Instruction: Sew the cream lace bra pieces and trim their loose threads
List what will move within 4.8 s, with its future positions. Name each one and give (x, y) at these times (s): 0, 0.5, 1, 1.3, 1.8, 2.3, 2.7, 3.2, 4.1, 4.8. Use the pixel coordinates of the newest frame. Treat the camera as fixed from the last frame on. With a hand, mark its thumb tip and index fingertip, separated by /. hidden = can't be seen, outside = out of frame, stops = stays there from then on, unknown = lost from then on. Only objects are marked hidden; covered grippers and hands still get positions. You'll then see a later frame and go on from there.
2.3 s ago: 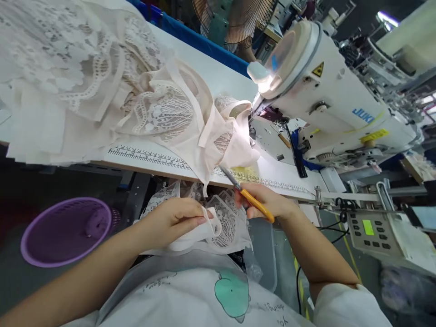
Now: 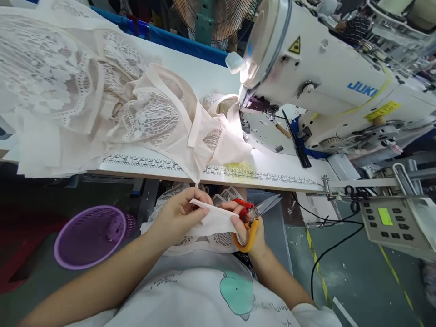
scissors with orange and red handles: (253, 215) (239, 220) (244, 222) (245, 223) (255, 214) (254, 230) (256, 228) (261, 221) (257, 227) (250, 218)
cream lace bra piece: (213, 224) (221, 230) (213, 225) (215, 226) (225, 222) (226, 223) (228, 222) (229, 222) (225, 225) (219, 225)
left hand: (211, 209)/(206, 208) (222, 223)/(226, 221) (223, 212)/(214, 218) (219, 208)/(217, 212) (239, 206)/(227, 214) (239, 210)/(226, 217) (239, 207)/(224, 213) (241, 207)/(229, 213) (237, 204)/(229, 210) (234, 204)/(227, 212)
right hand: (232, 216)/(230, 220) (220, 224)/(233, 227) (222, 231)/(227, 220) (226, 225)/(230, 224) (241, 219)/(250, 223) (246, 251)/(257, 243) (243, 251)/(264, 241) (249, 233)/(267, 235) (240, 225)/(247, 224) (234, 219)/(242, 221)

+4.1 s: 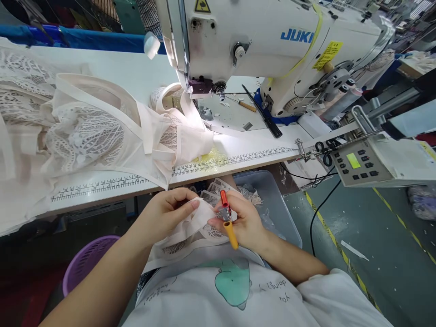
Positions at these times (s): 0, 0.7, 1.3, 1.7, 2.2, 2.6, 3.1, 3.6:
scissors with orange and red handles: (228, 218) (221, 211) (224, 200) (225, 205) (235, 193) (232, 193) hidden (376, 174)
cream lace bra piece: (194, 227) (189, 229) (168, 257) (178, 249) (186, 233) (194, 218) (183, 193) (172, 216)
left hand: (203, 202)/(200, 210) (199, 203)/(197, 212) (148, 206)/(161, 177) (158, 216)/(161, 191) (166, 205)/(166, 200) (176, 196)/(168, 178) (179, 210)/(179, 197) (152, 270)/(167, 268)
right hand: (206, 223)/(219, 218) (202, 218)/(215, 216) (176, 215)/(207, 209) (181, 211)/(208, 208) (191, 209)/(211, 201) (216, 189)/(218, 186) unknown

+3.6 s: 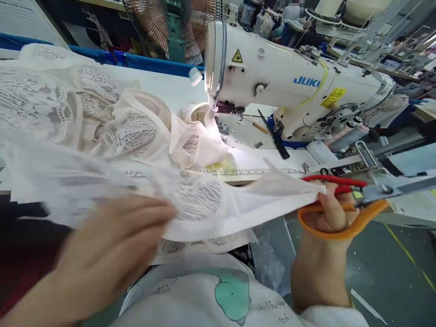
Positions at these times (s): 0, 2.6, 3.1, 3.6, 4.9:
scissors with orange and red handles: (364, 195) (196, 186) (197, 212) (179, 225) (235, 244)
cream lace bra piece: (191, 202) (214, 202) stops
cream lace bra piece: (138, 130) (74, 228) (95, 227) (102, 231) (182, 248)
right hand: (319, 190)/(323, 202) (186, 202)/(207, 202) (174, 244)/(183, 218) (179, 231)/(178, 218) (221, 247)/(232, 246)

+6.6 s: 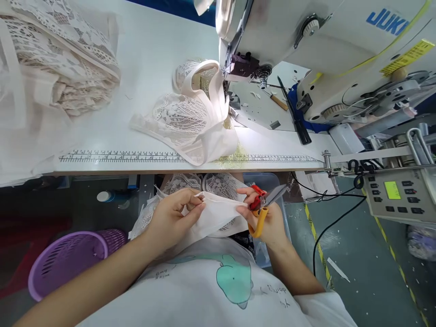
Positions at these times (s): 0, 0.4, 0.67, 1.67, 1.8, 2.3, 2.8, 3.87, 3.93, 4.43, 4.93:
scissors with orange and red handles: (263, 203) (261, 200) (262, 200) (246, 210) (243, 210) (219, 184) (212, 193) (266, 181) (258, 177) (202, 179) (206, 190)
cream lace bra piece: (210, 216) (210, 217) (209, 215) (207, 229) (204, 230) (192, 235) (174, 230) (171, 233) (172, 233) (178, 236) (163, 232)
left hand: (202, 205)/(201, 212) (204, 204)/(199, 213) (203, 200)/(195, 202) (215, 205)/(205, 217) (207, 205)/(198, 216) (191, 216)/(192, 222) (176, 206)/(170, 212) (183, 201)/(180, 180) (186, 202)/(183, 179) (192, 201)/(190, 186) (166, 201)/(169, 203)
right hand: (238, 210)/(247, 207) (235, 211)/(245, 206) (237, 205)/(245, 203) (225, 223)/(238, 208) (221, 224)/(233, 206) (196, 220)/(201, 206) (186, 228)/(198, 204) (240, 183)/(246, 177) (236, 186)/(241, 180) (200, 200)/(214, 193) unknown

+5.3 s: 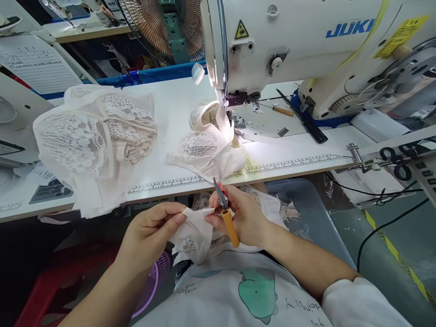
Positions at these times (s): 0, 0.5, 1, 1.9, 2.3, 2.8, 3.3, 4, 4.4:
scissors with orange and red handles: (224, 208) (238, 205) (246, 206) (240, 212) (242, 211) (236, 209) (224, 199) (264, 202) (366, 208)
cream lace bra piece: (193, 234) (205, 235) (210, 230) (212, 229) (212, 229) (212, 230) (213, 230) (192, 211) (235, 218)
left hand: (186, 215)/(189, 215) (203, 210)/(205, 218) (205, 209)/(203, 220) (202, 207)/(199, 218) (203, 206)/(200, 216) (210, 204)/(212, 212) (212, 203)/(214, 212) (138, 225)/(143, 216) (206, 256)/(223, 241)
right hand: (204, 221)/(220, 210) (236, 237)/(251, 212) (247, 239)/(266, 214) (239, 245)/(261, 219) (235, 231)/(260, 219) (230, 215)/(248, 215) (219, 218)/(239, 212) (229, 209)/(245, 217) (345, 204)/(377, 219)

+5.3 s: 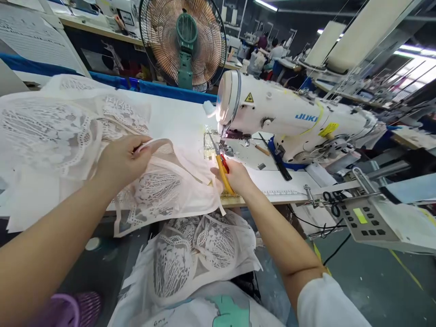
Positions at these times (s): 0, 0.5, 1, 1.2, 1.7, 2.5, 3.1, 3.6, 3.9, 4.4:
scissors with orange and red handles: (219, 161) (215, 179) (236, 268) (255, 282) (264, 252) (232, 239) (255, 241) (252, 245) stops
cream lace bra piece: (167, 186) (161, 203) (181, 273) (193, 282) (219, 253) (202, 243) (222, 254) (215, 256) (218, 254) (223, 247)
left hand: (147, 149)/(150, 141) (128, 169)/(124, 162) (167, 279)/(169, 280) (211, 269)/(209, 264) (226, 245)/(220, 241) (232, 260)/(245, 266) (222, 236)/(219, 240) unknown
right hand: (211, 170)/(221, 175) (217, 198)/(223, 193) (236, 280)/(243, 274) (243, 290)/(251, 289) (255, 249)/(256, 252) (243, 256)/(245, 245) (240, 255)/(244, 246) (238, 261)/(240, 247) (236, 248)/(243, 247) (240, 243)/(246, 242)

